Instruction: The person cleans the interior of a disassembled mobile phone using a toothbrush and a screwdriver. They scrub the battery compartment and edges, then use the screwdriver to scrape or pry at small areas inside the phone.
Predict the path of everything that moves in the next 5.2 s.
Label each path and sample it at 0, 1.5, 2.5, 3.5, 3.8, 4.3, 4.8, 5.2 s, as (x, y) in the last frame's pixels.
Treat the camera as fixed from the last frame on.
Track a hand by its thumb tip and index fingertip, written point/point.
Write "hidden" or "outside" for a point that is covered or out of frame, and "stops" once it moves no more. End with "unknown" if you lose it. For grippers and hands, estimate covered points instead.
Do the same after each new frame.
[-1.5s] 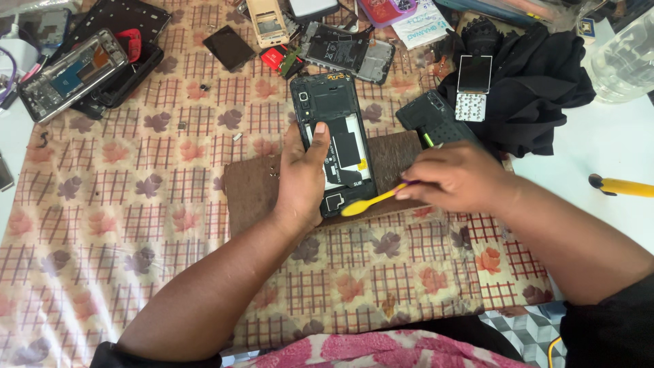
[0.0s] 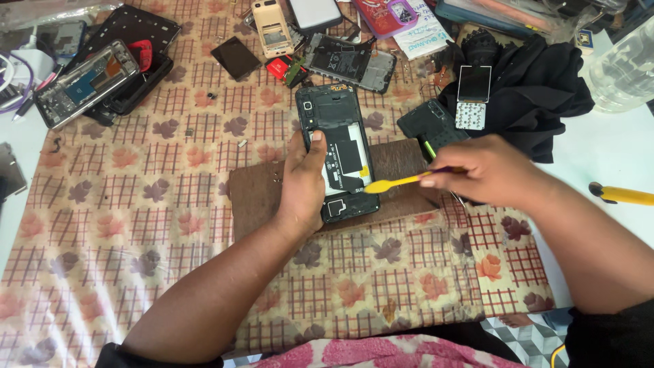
black smartphone with exposed interior: (337, 152) (338, 156) (361, 169) (358, 173) (359, 172) (361, 173) (348, 165) (346, 163)
yellow and purple toothbrush: (424, 177) (414, 161) (403, 145) (392, 151) (388, 159) (393, 138) (417, 121) (413, 117)
left hand: (317, 132)/(329, 128) (346, 159)/(336, 130) (364, 181)/(361, 146) (363, 181)/(357, 152) (363, 182)/(360, 159) (364, 184)/(360, 161) (355, 171)/(351, 149) (352, 170)/(346, 146)
right hand: (425, 185)/(433, 175) (420, 164)/(430, 159) (402, 154)/(420, 149) (406, 164)/(393, 145) (410, 170)/(391, 151) (413, 157)/(393, 133) (423, 136)/(418, 114) (421, 133)/(417, 112)

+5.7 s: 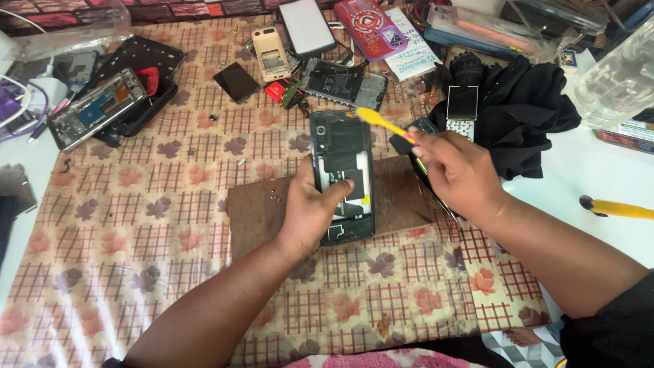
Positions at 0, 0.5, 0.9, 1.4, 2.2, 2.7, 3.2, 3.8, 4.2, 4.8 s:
yellow and purple toothbrush: (409, 136) (402, 138) (426, 121) (425, 124) (405, 141) (382, 152) (383, 158) (377, 163) (386, 139) (380, 157)
right hand: (417, 149)/(409, 128) (410, 152)/(405, 133) (431, 137)/(434, 116) (431, 139)/(433, 123) (415, 155)/(407, 134) (404, 166)/(381, 148) (403, 163)/(382, 141) (400, 170)/(377, 146) (402, 166)/(383, 141) (404, 165)/(382, 143)

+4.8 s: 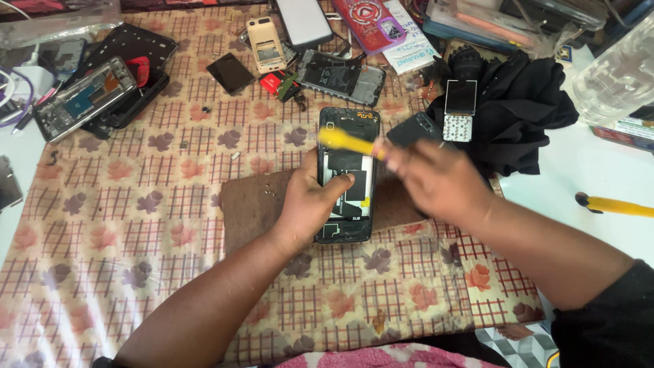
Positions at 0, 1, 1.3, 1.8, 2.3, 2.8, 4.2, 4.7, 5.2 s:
black smartphone with exposed interior: (346, 175) (334, 167) (330, 164) (323, 159) stops
yellow and purple toothbrush: (378, 151) (407, 121) (405, 128) (408, 148) (414, 182) (409, 189) (381, 212) (371, 211) (377, 187)
left hand: (350, 177)/(346, 156) (335, 164)/(331, 143) (330, 161)/(326, 140) (321, 157)/(318, 139) (321, 154)/(318, 138) (324, 156)/(323, 138) (327, 154)/(324, 136) stops
right hand: (403, 159)/(380, 136) (414, 143)/(402, 119) (413, 148)/(401, 124) (420, 165)/(405, 144) (431, 187)/(409, 173) (427, 199)/(399, 186) (411, 212)/(376, 206) (398, 218)/(363, 205) (402, 197)/(370, 191)

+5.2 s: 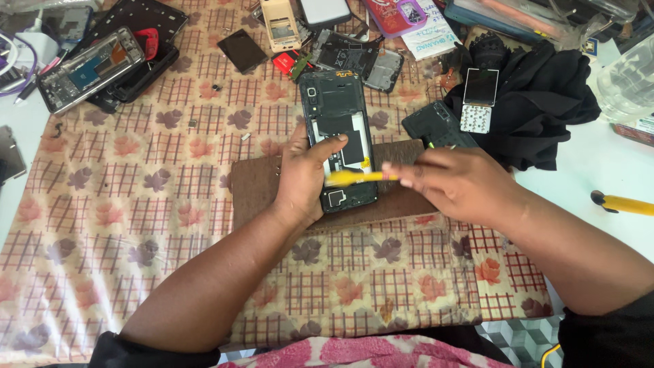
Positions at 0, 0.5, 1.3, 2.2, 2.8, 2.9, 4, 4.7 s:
black smartphone with exposed interior: (338, 141) (337, 140) (337, 142) (357, 154) (360, 157) (360, 156) (368, 162) (366, 162)
yellow and purple toothbrush: (387, 175) (391, 191) (408, 193) (392, 154) (408, 120) (406, 121) (402, 134) (408, 123)
left hand: (342, 139)/(336, 117) (341, 137)/(334, 113) (340, 139)/(335, 116) (309, 119)/(365, 132) (332, 125)/(367, 134) (332, 125)/(367, 134) (373, 154)/(369, 147) (370, 153)/(371, 144)
right hand: (412, 187)/(381, 179) (411, 197)/(381, 186) (430, 200)/(403, 186) (406, 173)/(388, 151) (420, 144)/(408, 117) (420, 146)/(408, 119) (429, 152)/(401, 133) (430, 144)/(403, 125)

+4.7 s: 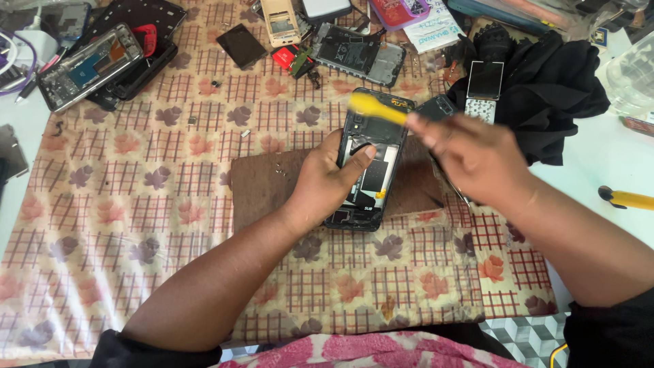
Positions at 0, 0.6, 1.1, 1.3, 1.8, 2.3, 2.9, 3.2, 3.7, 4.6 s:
black smartphone with exposed interior: (368, 160) (365, 153) (362, 150) (362, 150) (364, 148) (362, 147) (367, 151) (365, 152) (365, 153) (368, 147)
yellow and purple toothbrush: (410, 121) (407, 137) (413, 133) (419, 129) (474, 95) (441, 108) (416, 117) (452, 109) (451, 107) (456, 123)
left hand: (371, 151)/(372, 142) (364, 144)/(370, 130) (360, 140)/(365, 130) (359, 140)/(364, 129) (361, 142)/(367, 127) (360, 141)/(365, 124) (363, 145)/(368, 130) (363, 146)/(369, 128) (362, 147)/(370, 131) (366, 150)/(366, 128)
right hand: (433, 142)/(405, 122) (440, 141)/(417, 128) (442, 139)/(425, 123) (451, 131)/(437, 124) (480, 112)/(483, 84) (450, 125)/(444, 101) (438, 132)/(422, 113) (461, 116)/(449, 97) (462, 116)/(454, 97) (459, 126)/(454, 109)

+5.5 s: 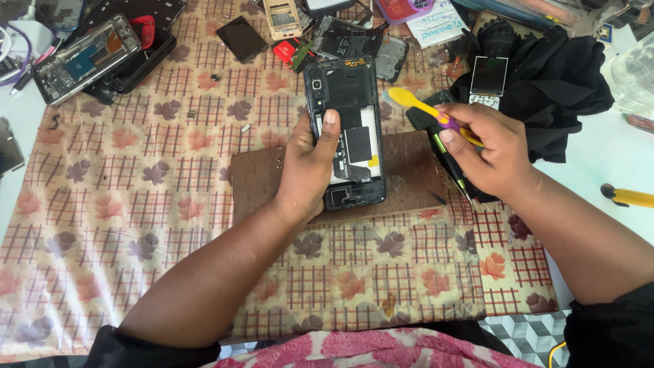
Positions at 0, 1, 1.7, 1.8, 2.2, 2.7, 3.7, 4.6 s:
black smartphone with exposed interior: (345, 134) (343, 138) (336, 135) (332, 135) (330, 131) (308, 117) (324, 131) (319, 130)
yellow and purple toothbrush: (442, 119) (421, 140) (420, 144) (421, 159) (420, 149) (420, 160) (428, 167) (415, 166)
left hand: (332, 112)/(343, 109) (322, 113)/(339, 111) (309, 109)/(332, 106) (303, 108)/(327, 102) (302, 103)/(327, 101) (281, 96)/(305, 85) (307, 116)/(313, 105) (302, 113)/(305, 106)
right hand: (446, 132)/(444, 112) (428, 146)/(423, 128) (428, 155)/(422, 137) (432, 169)/(421, 153) (429, 160)/(419, 145) (425, 170)/(415, 157) (438, 167)/(431, 149) (425, 166)/(420, 148)

